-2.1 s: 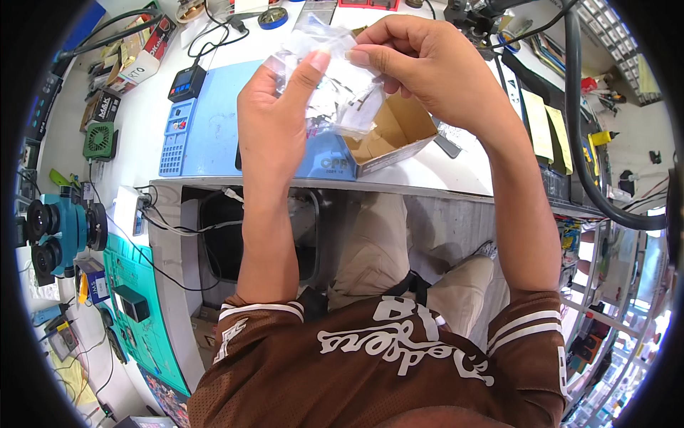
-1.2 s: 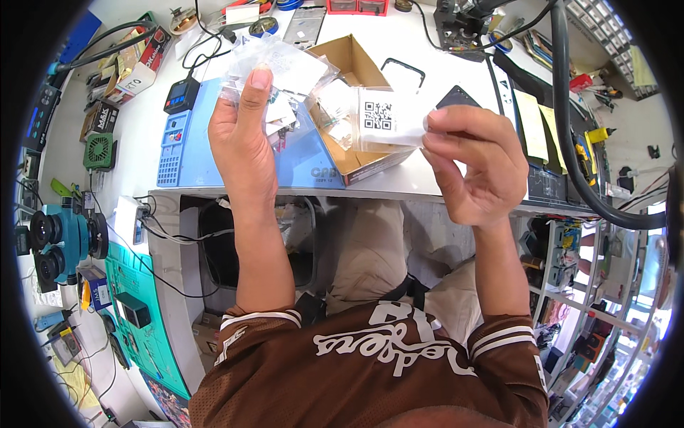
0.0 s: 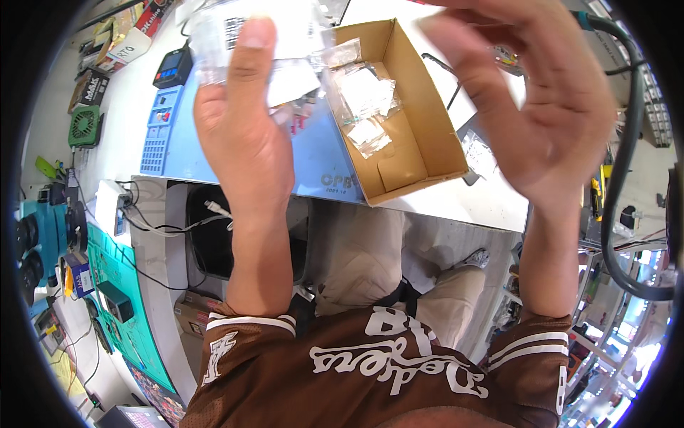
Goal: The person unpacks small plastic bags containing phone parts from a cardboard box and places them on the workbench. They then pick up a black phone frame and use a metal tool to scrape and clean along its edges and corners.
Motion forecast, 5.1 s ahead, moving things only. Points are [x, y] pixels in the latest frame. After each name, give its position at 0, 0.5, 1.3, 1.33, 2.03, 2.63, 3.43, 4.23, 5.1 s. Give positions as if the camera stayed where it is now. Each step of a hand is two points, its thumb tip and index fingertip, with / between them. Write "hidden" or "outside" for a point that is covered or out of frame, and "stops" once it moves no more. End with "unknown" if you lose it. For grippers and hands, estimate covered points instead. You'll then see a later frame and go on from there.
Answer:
bunch of small plastic parts bags: [265, 53] [259, 141] [274, 142] [275, 142] [281, 130] stops
clear QR-label bag with flex cable: [262, 30] [246, 135] [268, 136] [269, 136] [276, 124] stops
clear bags with QR and barcode labels: [363, 92] [369, 85] [400, 78] [405, 79] [417, 78] [430, 147] [392, 151] [392, 151] hidden
tiny bag with red round part: hidden hidden hidden hidden hidden hidden hidden [404, 82] [398, 116]
left hand: [243, 33]/[262, 21] [220, 137]/[253, 127] [257, 141]/[268, 120] [259, 139]/[268, 118] [273, 129]/[279, 107] [275, 128]/[281, 110] [274, 131]/[278, 113] [274, 128]/[278, 110] [270, 127]/[276, 107]
right hand: [457, 28]/outside [403, 88]/[399, 77] [423, 68]/[408, 43] [427, 72]/[410, 44] [448, 86]/[438, 71] [468, 129]/[440, 121] [387, 81]/[388, 73] [399, 67]/[396, 70] [388, 90]/[390, 85]

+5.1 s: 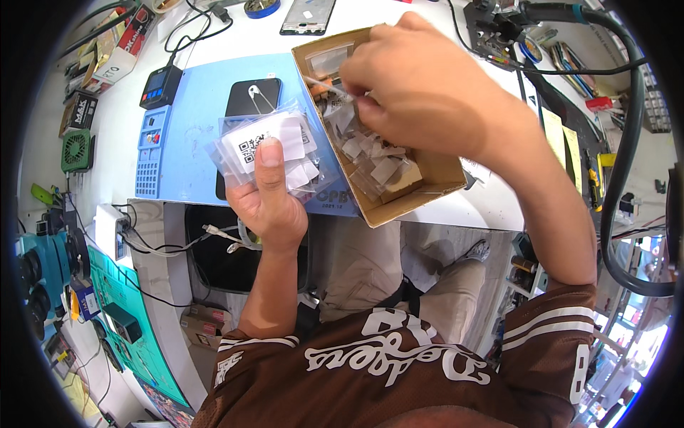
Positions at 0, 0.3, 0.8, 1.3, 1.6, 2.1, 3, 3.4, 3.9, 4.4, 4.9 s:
bunch of small plastic parts bags: [269, 152] [270, 149] [270, 149] [270, 147] [268, 146] [255, 112] [256, 134] [264, 136] [284, 124] [161, 157] [123, 217]
clear parts bag with QR label: [326, 88] [365, 67] [383, 88] [391, 127] [400, 111] [375, 84] [347, 84] [393, 67] [439, 45] [508, 112] [472, 99]
left hand: [257, 150]/[261, 128] [259, 148]/[264, 127] [260, 146]/[267, 127] [265, 149]/[270, 128] [265, 148]/[268, 126] [255, 100]/[274, 82] [282, 92]/[295, 61] [294, 95]/[304, 65] [271, 91]/[283, 60] [158, 146]/[149, 124] [127, 202]/[109, 197]
right hand: [374, 100]/[376, 93] [400, 52]/[406, 58] [434, 109]/[430, 86] [456, 151]/[432, 137] [458, 111]/[446, 102] [428, 45]/[416, 52] [356, 110]/[365, 110] [413, 78]/[391, 103] [468, 85]/[429, 62] [535, 117]/[497, 98] [487, 107]/[456, 89]

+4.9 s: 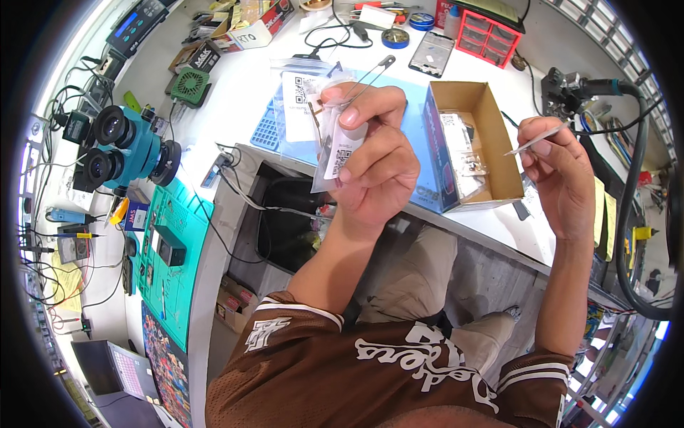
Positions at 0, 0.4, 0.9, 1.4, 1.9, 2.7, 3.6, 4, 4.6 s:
bunch of small plastic parts bags: [318, 118] [322, 114] [392, 131] stops
clear parts bag with QR label: [534, 139] [507, 135] [492, 161] [478, 183] [478, 183] [478, 183] hidden hidden hidden
white-label bag with thin dark part: hidden hidden [451, 129] [466, 103] [475, 105] [531, 166] [472, 183] [472, 183] hidden
small bag with QR label: hidden hidden hidden [456, 137] [456, 137] [456, 137] [452, 138] [456, 118] [474, 182]
left hand: [327, 111]/[318, 99] [324, 110]/[325, 100] [382, 117]/[403, 120] [383, 120]/[404, 124] [381, 117]/[403, 121] [382, 118]/[403, 120] [388, 116]/[405, 123] [383, 117]/[404, 123] [381, 116]/[405, 118]
right hand: [542, 143]/[526, 131] [539, 134]/[522, 124] [468, 146]/[468, 139] [478, 98]/[479, 104] [500, 104]/[488, 102] [537, 149]/[536, 154] [470, 139]/[464, 131] [481, 119]/[473, 111] [482, 170]/[469, 168]

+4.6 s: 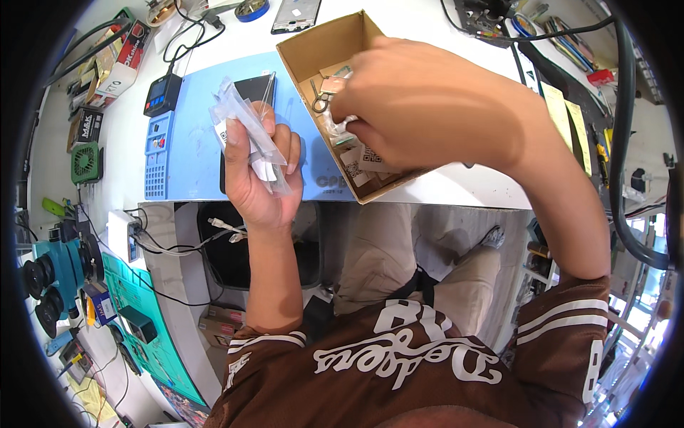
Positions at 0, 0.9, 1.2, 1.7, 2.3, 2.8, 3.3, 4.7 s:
tiny clear parts bag: hidden hidden hidden [351, 74] [342, 67] [335, 62] hidden hidden
left hand: [225, 127]/[255, 112] [224, 127]/[254, 108] [225, 127]/[255, 111] [227, 127]/[254, 112] [226, 127]/[256, 110] [224, 132]/[250, 109] [204, 107]/[216, 91] [326, 35]/[295, 7]
right hand: [393, 127]/[376, 129] [359, 110]/[345, 108] [383, 79]/[373, 66] [372, 43]/[365, 34] [361, 114]/[359, 109] [370, 43]/[363, 30] [462, 210]/[462, 204] [515, 268]/[499, 247]

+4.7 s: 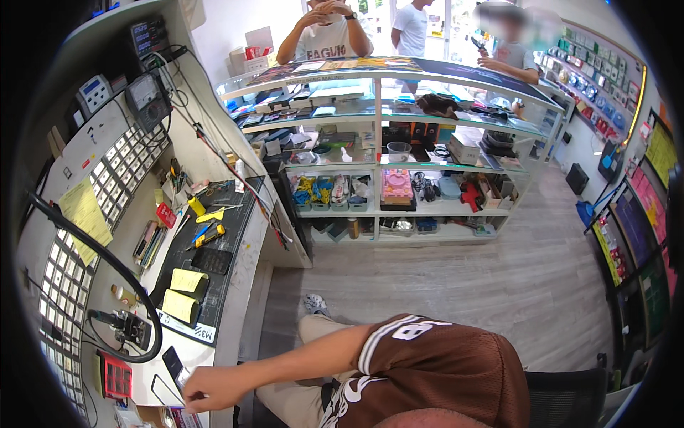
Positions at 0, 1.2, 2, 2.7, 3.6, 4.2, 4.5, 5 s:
bunch of small plastic parts bags: hidden outside [141, 425] outside outside outside [129, 427] outside
left hand: [148, 422]/[135, 424] outside/[124, 425] [132, 423]/[137, 418] outside/[131, 424] outside/[122, 420] outside/[123, 420] outside/[125, 424] outside/[124, 427]
right hand: [192, 411]/[199, 407] [148, 419]/[154, 414] [147, 404]/[159, 406] [151, 416]/[160, 406] [144, 418]/[149, 416] [136, 416]/[143, 413] [135, 405]/[140, 402] [139, 406]/[144, 404]

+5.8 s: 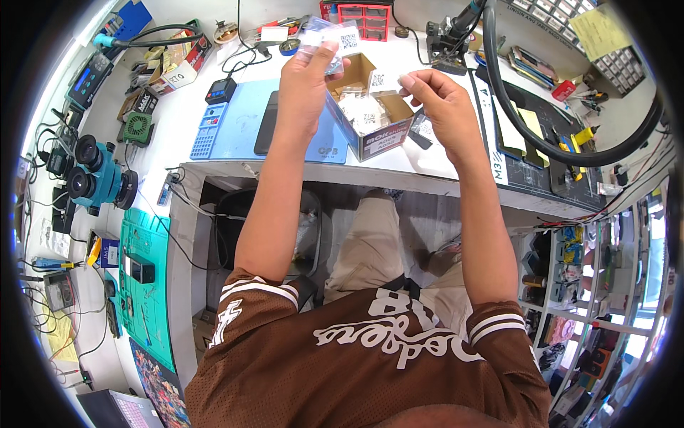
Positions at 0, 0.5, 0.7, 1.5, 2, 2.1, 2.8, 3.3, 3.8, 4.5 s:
clear zip bag with white QR label: [385, 81] [397, 82] [389, 73] [389, 57] hidden hidden hidden hidden hidden hidden
left hand: [336, 45]/[341, 46] [353, 51]/[354, 48] [379, 71]/[381, 76] [368, 63]/[355, 72] [310, 45]/[305, 78] [293, 60]/[299, 98] [370, 134]/[347, 106] [335, 73]/[345, 64] [358, 130]/[352, 100] [348, 80]/[348, 71]
right hand: [406, 79]/[402, 86] [435, 82]/[429, 87] [425, 77]/[418, 81] [404, 62]/[403, 74] [387, 79]/[398, 77] [397, 87]/[402, 85] [431, 155]/[429, 156] [427, 160]/[426, 161] stops

